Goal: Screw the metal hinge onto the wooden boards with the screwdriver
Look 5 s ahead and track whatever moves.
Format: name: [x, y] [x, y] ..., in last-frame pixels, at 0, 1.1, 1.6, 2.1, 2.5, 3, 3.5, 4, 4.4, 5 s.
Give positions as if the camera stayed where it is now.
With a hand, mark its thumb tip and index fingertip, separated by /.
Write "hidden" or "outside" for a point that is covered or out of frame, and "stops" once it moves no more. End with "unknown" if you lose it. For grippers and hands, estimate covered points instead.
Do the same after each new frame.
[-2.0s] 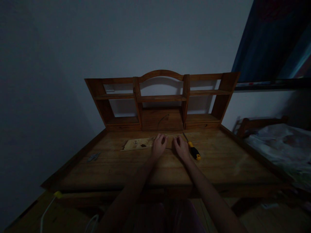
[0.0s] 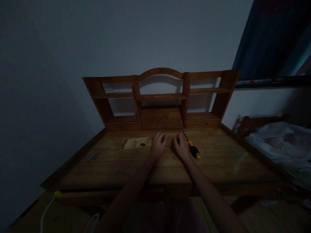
small wooden board: [169, 140] [161, 141] [127, 148] [90, 156] stops
long wooden board: [150, 143] [150, 143] [150, 143] [150, 143] [150, 143] [157, 142] [145, 147] [100, 159] [50, 158] [45, 162]
yellow and black screwdriver: [193, 149] [193, 149] [193, 149] [193, 149] [193, 149] [193, 149] [193, 149] [188, 153] stops
right hand: [175, 138]/[175, 137] [176, 137]/[175, 135] [176, 140]/[176, 135] [177, 140]/[177, 135] [179, 139]/[178, 135] [178, 139]/[178, 135] [180, 139]/[181, 134] [176, 148]/[179, 147] [174, 151]/[179, 147] [174, 152]/[179, 149]

